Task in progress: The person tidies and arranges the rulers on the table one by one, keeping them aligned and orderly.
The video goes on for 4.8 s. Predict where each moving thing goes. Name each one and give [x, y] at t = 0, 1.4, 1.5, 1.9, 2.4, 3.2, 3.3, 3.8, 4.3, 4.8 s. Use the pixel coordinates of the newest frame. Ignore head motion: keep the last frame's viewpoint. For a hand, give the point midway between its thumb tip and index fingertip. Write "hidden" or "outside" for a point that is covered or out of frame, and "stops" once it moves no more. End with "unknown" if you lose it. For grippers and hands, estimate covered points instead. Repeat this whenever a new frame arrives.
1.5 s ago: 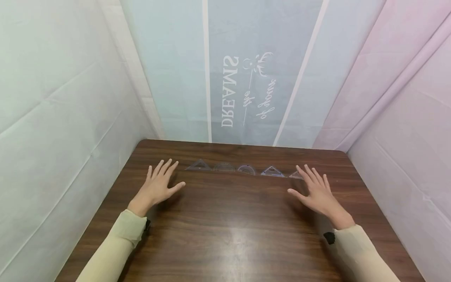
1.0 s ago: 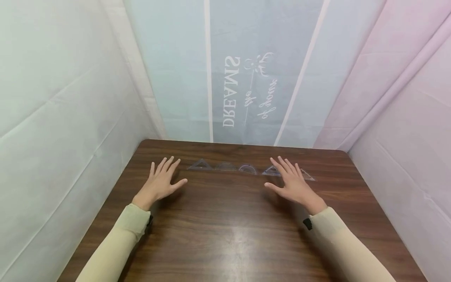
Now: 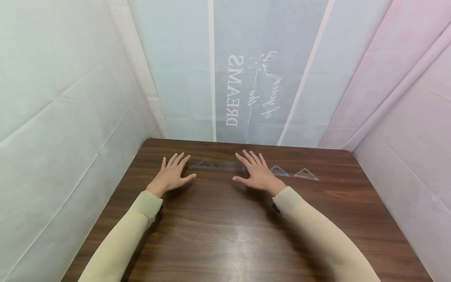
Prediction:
left hand: [194, 166] [201, 165] [202, 165] [203, 166] [203, 166] [203, 167] stops
right hand: [238, 167] [213, 166] [212, 166] stops

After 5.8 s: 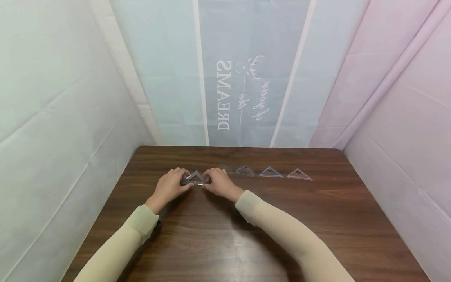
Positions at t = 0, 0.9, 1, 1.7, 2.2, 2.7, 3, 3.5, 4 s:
gray transparent triangle ruler: [196, 179] [191, 191] [190, 192] [186, 197] [185, 201] [183, 204] [182, 205] [181, 208] [181, 209]
left hand: [192, 183] [186, 196] [186, 197] [180, 203] [178, 208] [175, 211] [174, 212] [172, 215] [172, 215]
right hand: [204, 184] [201, 198] [201, 200] [197, 206] [196, 210] [195, 213] [194, 215] [192, 218] [192, 218]

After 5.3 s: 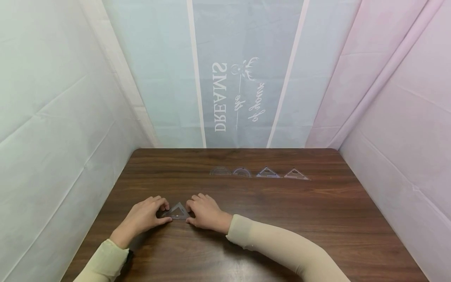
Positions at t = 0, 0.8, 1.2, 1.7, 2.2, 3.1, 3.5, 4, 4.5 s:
left hand: [171, 218] [180, 203] [188, 192] [200, 182] [205, 175] [217, 172] [220, 172] stops
right hand: [190, 220] [199, 205] [209, 192] [218, 182] [223, 175] [227, 173] stops

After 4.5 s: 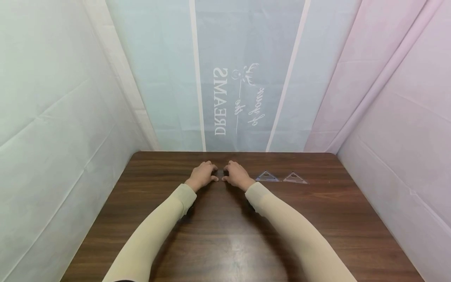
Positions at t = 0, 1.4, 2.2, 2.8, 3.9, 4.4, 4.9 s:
gray transparent protractor: [220, 174] [220, 175] [221, 176] [219, 177] [215, 186] [214, 193] [213, 199]
left hand: [220, 176] [220, 176] [220, 177] [218, 178] [216, 188] [215, 194] [214, 200]
right hand: [226, 176] [226, 176] [226, 177] [224, 178] [222, 188] [222, 195] [221, 202]

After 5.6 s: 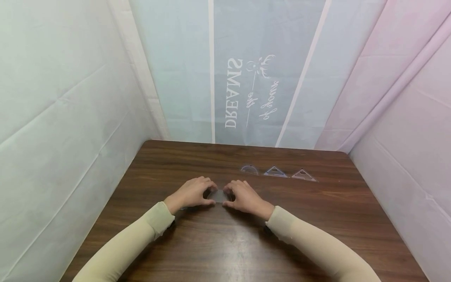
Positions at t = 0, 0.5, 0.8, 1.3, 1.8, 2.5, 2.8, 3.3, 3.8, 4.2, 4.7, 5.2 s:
gray transparent protractor: [219, 197] [218, 200] [217, 202] [215, 205] stops
left hand: [218, 198] [217, 202] [215, 204] [214, 207] [214, 209] [214, 209] [214, 208] [214, 209] [214, 209] [214, 208] [214, 201] [221, 195]
right hand: [226, 200] [225, 203] [223, 205] [222, 209] [221, 210] [221, 211] [221, 211] [221, 211] [221, 211] [220, 210] [220, 208] [225, 204]

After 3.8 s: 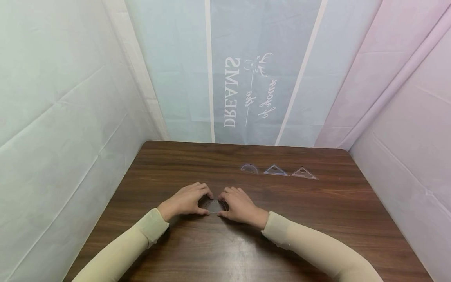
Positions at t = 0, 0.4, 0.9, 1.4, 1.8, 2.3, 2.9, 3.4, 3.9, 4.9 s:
left hand: [214, 208] [214, 207] [214, 200] [221, 194] [226, 187] [234, 179] [239, 172] [244, 170] [250, 169] [253, 170]
right hand: [221, 210] [220, 210] [220, 207] [225, 203] [233, 195] [242, 184] [253, 174] stops

